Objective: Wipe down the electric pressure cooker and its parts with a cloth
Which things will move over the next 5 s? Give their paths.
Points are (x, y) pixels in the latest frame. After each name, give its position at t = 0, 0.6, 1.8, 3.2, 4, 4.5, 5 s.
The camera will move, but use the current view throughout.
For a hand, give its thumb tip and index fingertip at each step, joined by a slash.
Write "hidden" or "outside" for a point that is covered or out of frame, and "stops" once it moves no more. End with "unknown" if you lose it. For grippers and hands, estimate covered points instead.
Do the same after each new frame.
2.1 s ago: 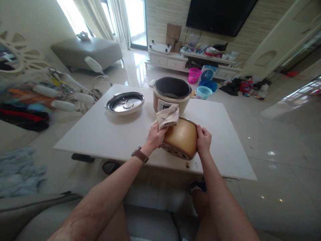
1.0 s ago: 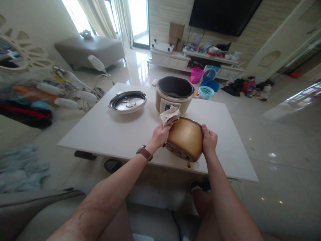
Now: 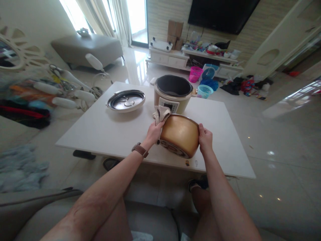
gold inner pot: (180, 135) (184, 139) (179, 136) (182, 137) (184, 142) (184, 138) (182, 136)
beige patterned cloth: (161, 117) (171, 118) (159, 126) (161, 121) (175, 120) (171, 117) (165, 121)
left hand: (164, 121)/(166, 120) (172, 127)/(174, 120) (163, 123)/(165, 125) (165, 122)/(166, 120) (175, 133)/(176, 123) (171, 127)/(171, 121) unknown
right hand: (199, 123)/(200, 134) (203, 123)/(206, 135) (197, 125)/(195, 128) (193, 128)/(198, 131) (192, 124)/(194, 128) (194, 124)/(198, 132) (194, 125)/(197, 131)

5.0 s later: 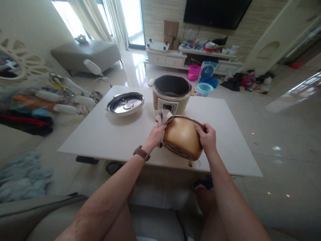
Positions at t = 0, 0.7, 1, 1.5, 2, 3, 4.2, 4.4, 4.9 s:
beige patterned cloth: (165, 122) (158, 127) (157, 119) (165, 121) (162, 118) (157, 127) (159, 118) (159, 117) (170, 118)
right hand: (195, 125)/(198, 131) (199, 123)/(200, 133) (198, 124)/(196, 127) (199, 122)/(205, 135) (196, 123)/(201, 134) (197, 123)/(201, 135) (199, 125)/(206, 136) (195, 124)/(197, 129) (194, 125)/(197, 132)

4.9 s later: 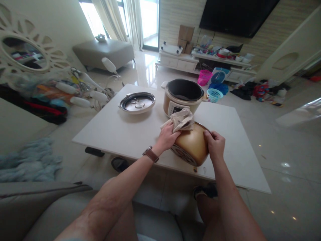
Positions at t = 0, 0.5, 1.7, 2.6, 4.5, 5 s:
gold inner pot: (191, 143) (190, 142) (202, 143) (195, 144) (197, 136) (196, 144)
beige patterned cloth: (181, 121) (168, 129) (192, 131) (193, 132) (167, 118) (187, 124)
left hand: (180, 130)/(183, 125) (169, 126)/(173, 128) (191, 144)/(193, 130) (193, 148)/(197, 135) (168, 122)/(173, 122) (186, 138)/(190, 133)
right hand: (205, 131)/(207, 138) (210, 129)/(212, 141) (215, 134)/(209, 136) (213, 136)/(208, 138) (225, 131)/(214, 130) (211, 132)/(216, 148)

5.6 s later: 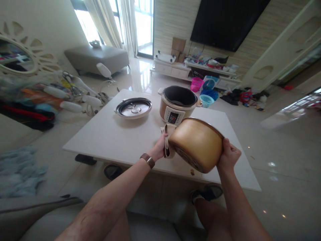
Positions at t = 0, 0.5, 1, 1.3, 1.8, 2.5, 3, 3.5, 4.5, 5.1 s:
gold inner pot: (197, 144) (217, 135) (213, 126) (213, 125) (214, 128) (211, 127) stops
beige patterned cloth: (167, 141) (165, 132) (162, 129) (160, 127) (156, 125) (151, 123) (149, 121) (146, 120) (132, 116) (164, 125)
electric pressure cooker body: (178, 105) (178, 105) (178, 105) (178, 105) (178, 105) (178, 105) (176, 106) (174, 106) (166, 130) (180, 148)
left hand: (169, 134)/(175, 137) (162, 127)/(170, 126) (156, 123)/(166, 123) (154, 122)/(162, 121) (149, 120)/(157, 116) (142, 118)/(150, 114) (139, 117)/(147, 113) (136, 116)/(144, 111) (122, 115)/(129, 108) (147, 121)/(156, 115)
right hand: (224, 138)/(225, 153) (220, 129)/(227, 141) (212, 123)/(218, 131) (211, 122)/(217, 130) (213, 135)/(215, 140) (204, 106)/(200, 108) (202, 103)/(198, 104) (196, 107)/(196, 109) (191, 148)/(193, 150) (228, 160)/(231, 159)

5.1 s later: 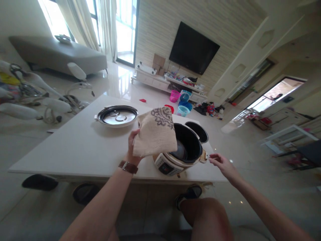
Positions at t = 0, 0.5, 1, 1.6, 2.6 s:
beige patterned cloth: (156, 133) (181, 150) (175, 148) (207, 144) (168, 146)
left hand: (141, 129)/(148, 123) (165, 145)/(171, 137) (169, 144)/(178, 139) (159, 129)/(156, 130) (156, 135)/(155, 137)
right hand: (206, 158)/(208, 157) (193, 146)/(193, 141) (178, 162)/(179, 140) (218, 140)/(211, 136) (174, 155)/(168, 150)

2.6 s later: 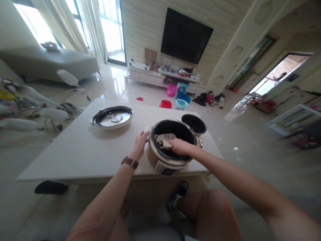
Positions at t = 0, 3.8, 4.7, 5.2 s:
beige patterned cloth: (165, 141) hidden (161, 137) (160, 127)
electric pressure cooker body: (172, 147) (158, 140) (151, 143) (153, 142)
left hand: (150, 132)/(150, 134) (139, 130)/(141, 132) stops

